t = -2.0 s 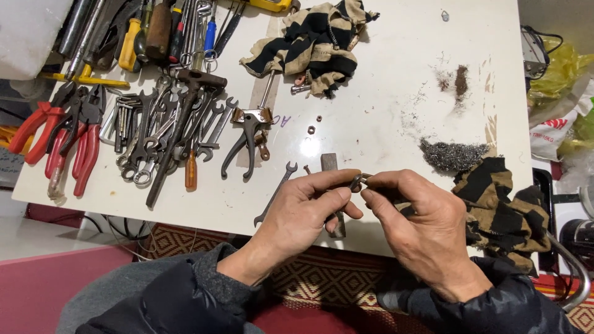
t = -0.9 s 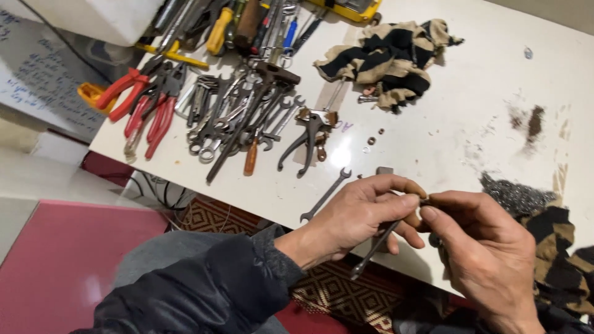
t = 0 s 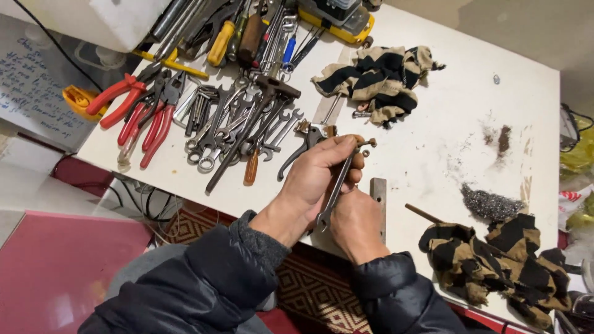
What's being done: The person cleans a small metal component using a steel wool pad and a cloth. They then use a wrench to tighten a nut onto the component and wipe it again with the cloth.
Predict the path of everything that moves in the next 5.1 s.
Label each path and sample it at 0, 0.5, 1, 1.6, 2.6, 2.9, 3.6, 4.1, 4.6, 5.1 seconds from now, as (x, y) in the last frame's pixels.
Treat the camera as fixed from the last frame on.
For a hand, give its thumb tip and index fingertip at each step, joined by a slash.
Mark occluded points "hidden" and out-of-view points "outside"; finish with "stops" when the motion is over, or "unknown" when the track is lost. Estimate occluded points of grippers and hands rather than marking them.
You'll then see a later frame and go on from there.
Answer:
open-end steel wrench: (340, 186) (335, 184) (353, 183) (385, 208) (391, 217) (403, 219) (405, 242) (418, 235) (432, 226) (447, 217)
dark slim open-end wrench: hidden hidden (384, 196) (475, 195) (469, 207) (472, 209) (477, 217) (514, 215) (521, 180) (509, 190)
small rusty bolt with nut: (367, 143) (366, 143) (393, 140) (442, 168) (449, 190) (455, 189) (466, 174) (478, 178) (524, 196) (521, 176)
left hand: (351, 139)/(358, 142) (350, 136)/(359, 144) (377, 135)/(388, 141) (424, 159)/(429, 168) (438, 181)/(440, 188) (446, 182)/(447, 187) (460, 167)/(458, 174) (473, 173)/(469, 178) (514, 190)/(520, 194) (510, 162)/(518, 169)
right hand: (334, 201)/(339, 204) (329, 202)/(338, 211) (386, 201)/(388, 160) (470, 207)/(461, 175) (465, 214)/(450, 184) (471, 212)/(457, 181) (465, 232)/(487, 171) (499, 268)/(492, 236) (525, 158)/(525, 147) (516, 180)/(519, 184)

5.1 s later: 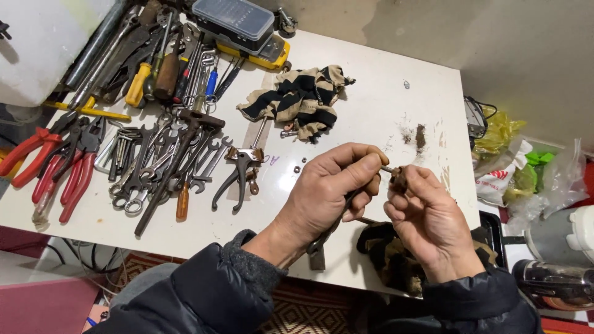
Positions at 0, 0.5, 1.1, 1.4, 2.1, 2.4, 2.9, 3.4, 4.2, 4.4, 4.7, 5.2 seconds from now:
open-end steel wrench: (338, 217) (331, 197) hidden hidden (324, 171) (319, 200) hidden hidden hidden hidden hidden hidden
dark slim open-end wrench: (399, 182) (383, 176) (419, 151) (420, 133) (365, 159) (345, 163) (401, 82) (392, 97) (393, 106) (395, 105) (394, 103) (395, 115)
small rusty bolt with nut: (388, 170) (364, 141) (382, 166) (381, 159) (347, 107) (354, 115) (370, 130) (365, 132) (365, 143) (367, 147) (367, 149) hidden
left hand: (376, 159)/(386, 164) (350, 136)/(357, 140) (373, 160)/(377, 165) (370, 152)/(382, 153) (334, 104)/(346, 106) (342, 113)/(352, 111) (357, 129)/(368, 135) (353, 125)/(360, 132) (356, 133)/(362, 144) (360, 138)/(364, 151) (360, 142)/(364, 151) (367, 135)/(368, 134)
right hand: (407, 171)/(411, 174) (383, 204)/(385, 167) (446, 122)/(424, 125) (465, 57)/(450, 82) (358, 207)/(384, 166) (315, 231)/(320, 197) outside/(423, 29) (428, 35)/(405, 53) (426, 47)/(409, 67) (436, 21)/(414, 62) (428, 11)/(407, 58) (400, 91)/(390, 106)

